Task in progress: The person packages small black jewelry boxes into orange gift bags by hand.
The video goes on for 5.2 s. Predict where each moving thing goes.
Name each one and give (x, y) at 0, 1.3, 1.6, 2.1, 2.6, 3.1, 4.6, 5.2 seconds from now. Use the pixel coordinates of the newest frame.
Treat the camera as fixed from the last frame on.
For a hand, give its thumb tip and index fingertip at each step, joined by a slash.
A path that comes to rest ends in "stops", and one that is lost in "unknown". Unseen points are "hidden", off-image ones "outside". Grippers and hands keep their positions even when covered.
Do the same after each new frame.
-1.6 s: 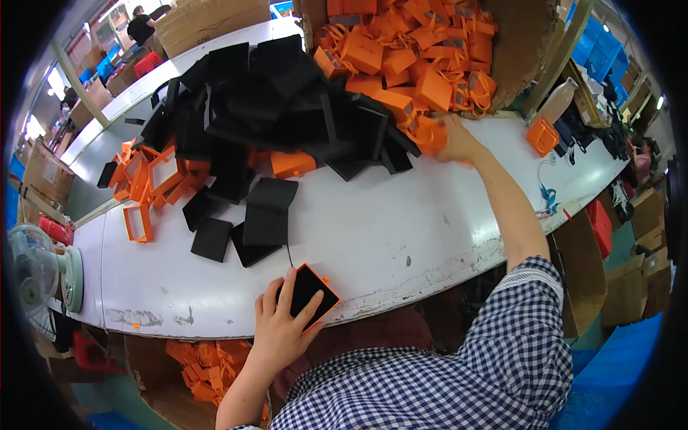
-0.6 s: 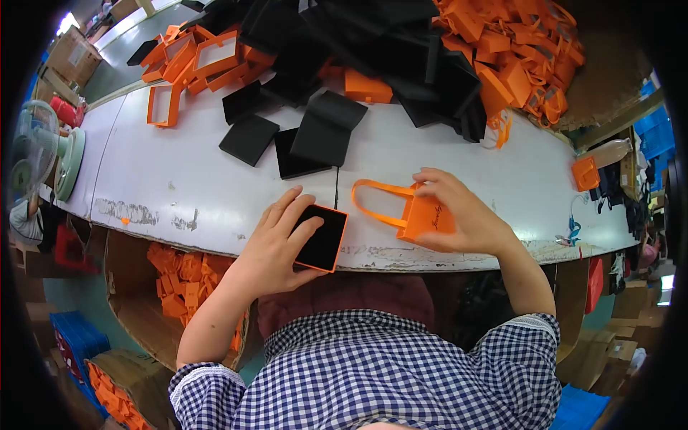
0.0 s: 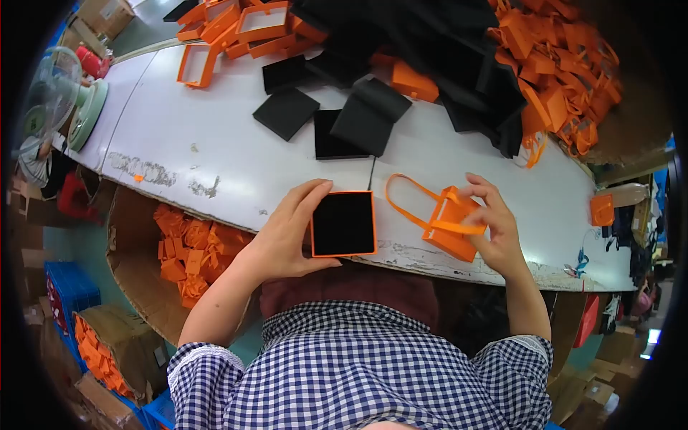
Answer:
orange box tray: (196, 64) (196, 64) (199, 61) (366, 217) (381, 219) (362, 218) (319, 206) (364, 260)
black foam insert: (383, 99) (382, 99) (425, 121) (367, 215) (373, 218) (358, 218) (312, 208) hidden
orange gift bag sleeve: hidden hidden hidden hidden (577, 115) (564, 114) (447, 213) (385, 256)
left hand: (333, 259)/(331, 184) (217, 138)/(170, 94) (215, 74)/(182, 54) (357, 250)/(342, 158) (359, 248)/(381, 228) (353, 250)/(372, 220) (325, 266)/(294, 166) (370, 301)/(369, 192)
right hand: (457, 232)/(469, 223) (382, 112)/(397, 86) (432, 127)/(437, 118) (378, 215)/(378, 188) (489, 168)/(500, 158) (550, 135)/(569, 128) (454, 249)/(474, 222) (394, 294)/(419, 257)

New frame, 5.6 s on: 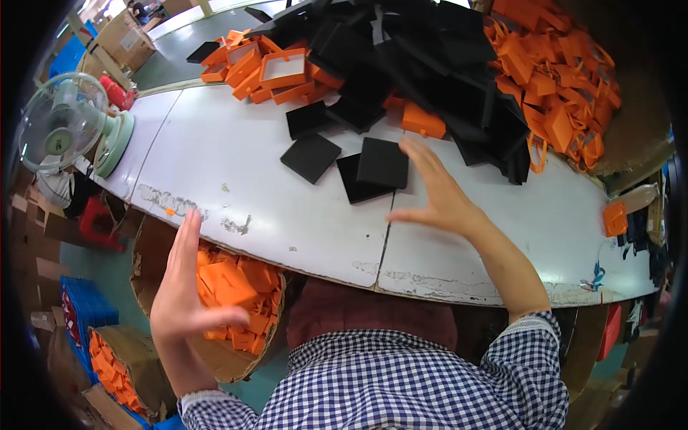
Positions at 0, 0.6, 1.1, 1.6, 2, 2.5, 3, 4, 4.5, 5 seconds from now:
orange box tray: hidden (270, 60) (370, 251) (390, 250) (392, 249) (382, 257) (367, 259) (392, 281) (314, 298) hidden
black foam insert: (383, 163) (461, 179) (396, 244) (387, 250) (388, 249) (379, 258) (365, 259) (392, 282) hidden hidden
orange gift bag sleeve: hidden hidden hidden hidden (557, 126) (571, 136) (480, 244) (448, 275) (323, 297) hidden
black foam insert: hidden hidden hidden hidden hidden hidden hidden (474, 192) (474, 192) (451, 194)
left hand: (252, 311)/(205, 212) (278, 80)/(276, 73) (371, 284)/(368, 245) (379, 279)/(398, 254) (384, 278)/(405, 255) (378, 284)/(386, 238) (364, 284)/(366, 238) (385, 316)/(385, 220) (325, 341)/(305, 246) (285, 111)/(284, 90)
right hand: (387, 225)/(393, 154) (472, 185)/(475, 162) (407, 233)/(403, 217) (472, 205)/(478, 196) (540, 138)/(565, 122) (589, 142)/(589, 137) (478, 229)/(481, 209) (459, 306)/(480, 270) (411, 304)/(418, 245) (454, 213)/(465, 186)

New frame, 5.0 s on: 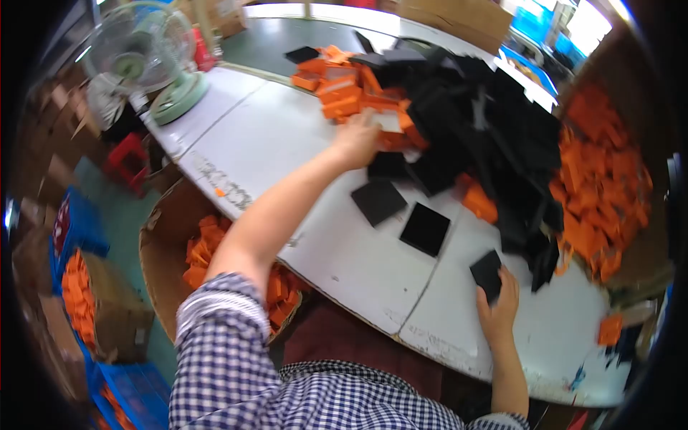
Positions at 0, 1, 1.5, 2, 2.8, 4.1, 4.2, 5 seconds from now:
orange box tray: (383, 121) (434, 312) (446, 310) (445, 305) (424, 291) (398, 290) (391, 291) (418, 316)
black foam insert: (487, 275) (440, 312) (453, 308) (447, 304) (418, 297) (399, 291) (392, 293) (421, 317)
orange gift bag sleeve: hidden hidden hidden hidden (502, 313) (462, 310) (465, 310) (456, 328)
left hand: (367, 148)/(373, 128) (417, 339)/(432, 281) (420, 334)/(438, 278) (417, 331)/(439, 323) (421, 328)/(431, 303) (378, 310)/(400, 259) (372, 311)/(390, 258) (393, 349)/(425, 270)
right hand: (481, 291)/(498, 271) (449, 313)/(460, 305) (452, 314)/(460, 306) (566, 253)/(576, 249) (493, 330)/(525, 305) (442, 301)/(450, 280) (444, 295)/(449, 281) (454, 365)/(481, 345)

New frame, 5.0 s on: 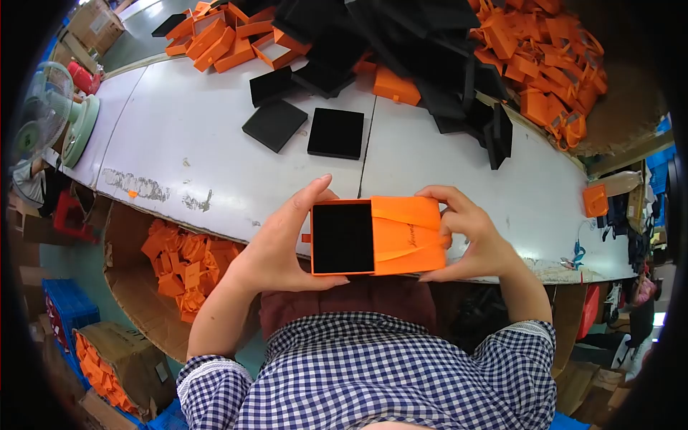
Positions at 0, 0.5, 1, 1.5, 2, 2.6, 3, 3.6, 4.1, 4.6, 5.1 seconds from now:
orange box tray: (343, 236) (187, 271) hidden hidden hidden hidden hidden hidden hidden hidden hidden
orange gift bag sleeve: (409, 234) (191, 270) hidden hidden hidden hidden hidden hidden hidden hidden hidden
orange box tray: hidden hidden (207, 32) (210, 89) (253, 168) (359, 228) (324, 188) (329, 182) stops
black foam insert: (335, 133) (335, 133) (390, 174) (390, 174) (340, 181) (361, 223) (330, 187) stops
large cardboard carton: (564, 70) (564, 70) (564, 70) (564, 70) (564, 70) (564, 70) (564, 70) (572, 39) (571, 53) (557, 40) (553, 54)
orange box tray: hidden hidden hidden (221, 102) (191, 105) stops
left hand: (340, 283)/(333, 178) (213, 285)/(174, 187) (235, 41)/(198, 32) (218, 101)/(198, 103) (247, 226)/(217, 177) (351, 259)/(361, 201) (326, 228)/(342, 193) outside outside outside (378, 104)/(367, 24)
right hand: (424, 280)/(448, 248) (347, 199)/(348, 129) (391, 205)/(397, 159) (392, 205)/(397, 160) (351, 217)/(343, 168) (364, 271)/(366, 209) (527, 182)/(544, 165) (589, 151)/(587, 153) (586, 150)/(587, 153) (580, 149)/(582, 154) (544, 174)/(567, 142)

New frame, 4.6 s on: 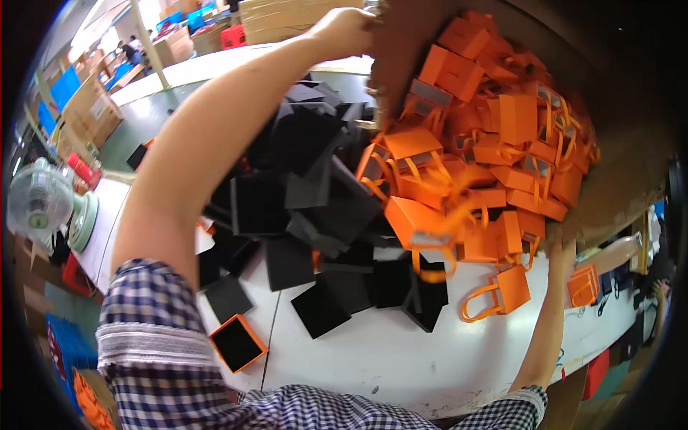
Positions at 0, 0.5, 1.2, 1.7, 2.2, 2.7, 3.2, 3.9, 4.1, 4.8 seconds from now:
orange box tray: (238, 343) (238, 343) (236, 352) (215, 360) (213, 361) (219, 400) (206, 406) hidden hidden hidden
black foam insert: (237, 343) (237, 343) (236, 351) (215, 360) (213, 360) (220, 400) hidden hidden hidden hidden
large cardboard carton: (511, 124) (491, 166) stops
orange gift bag sleeve: (417, 223) (417, 223) (341, 383) (315, 366) (287, 370) (291, 389) (221, 403) hidden hidden hidden
orange box tray: (150, 258) (150, 258) (150, 258) (150, 258) (150, 258) (150, 258) (150, 258) (141, 243) (213, 348) (255, 383)
black foam insert: (320, 309) (320, 309) (320, 309) (320, 309) (320, 309) (320, 309) (320, 309) (302, 345) (285, 366) (273, 375)
left hand: (383, 38)/(377, 41) (228, 320)/(212, 246) (245, 373)/(226, 345) (233, 390)/(204, 342) (223, 380)/(208, 352) (228, 420)/(210, 377) (225, 429)/(185, 370) (151, 252)/(146, 233) (187, 328)/(212, 326) (258, 403)/(239, 364)
right hand: (560, 234)/(566, 237) (474, 323)/(511, 280) (326, 395)/(321, 374) (288, 385)/(295, 341) (272, 398)/(278, 380) (286, 422)/(287, 400) (246, 428)/(228, 399) (289, 384)/(282, 350) (268, 404)/(238, 378) (265, 407)/(243, 374)

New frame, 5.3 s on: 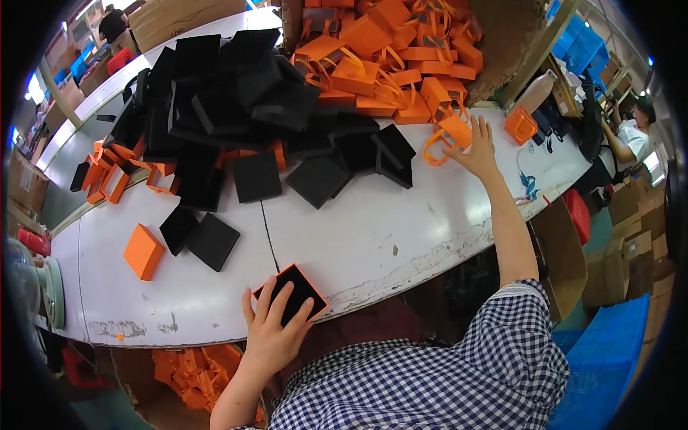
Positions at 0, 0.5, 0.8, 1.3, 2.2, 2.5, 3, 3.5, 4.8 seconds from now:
orange box tray: (292, 298) (291, 296) (270, 303) (254, 307) (281, 327) (171, 371) hidden hidden hidden
black foam insert: (291, 298) (291, 295) (270, 303) (249, 309) hidden hidden hidden hidden hidden
orange gift bag sleeve: (456, 132) (442, 204) (368, 250) (351, 249) (299, 318) (186, 367) hidden hidden hidden
orange box tray: (144, 252) (144, 252) (144, 252) (144, 252) (144, 252) (144, 252) (131, 253) (273, 291) (256, 293)
black foam insert: (213, 241) (213, 241) (213, 241) (213, 241) (213, 241) (213, 241) (231, 242) (270, 288) (256, 293)
left hand: (305, 325)/(310, 302) (295, 322)/(281, 287) (278, 325)/(263, 295) (270, 329)/(248, 298) (320, 362)/(250, 287) (214, 384)/(144, 326) (148, 271)/(119, 226) (281, 317)/(245, 273) (271, 324)/(249, 282)
right hand: (446, 147)/(471, 115) (431, 188)/(443, 181) (331, 232)/(378, 223) (318, 251)/(320, 237) (331, 343)/(329, 307) (277, 307)/(234, 255) (258, 247)/(238, 230) (275, 273)/(265, 264) (342, 280)/(317, 253)

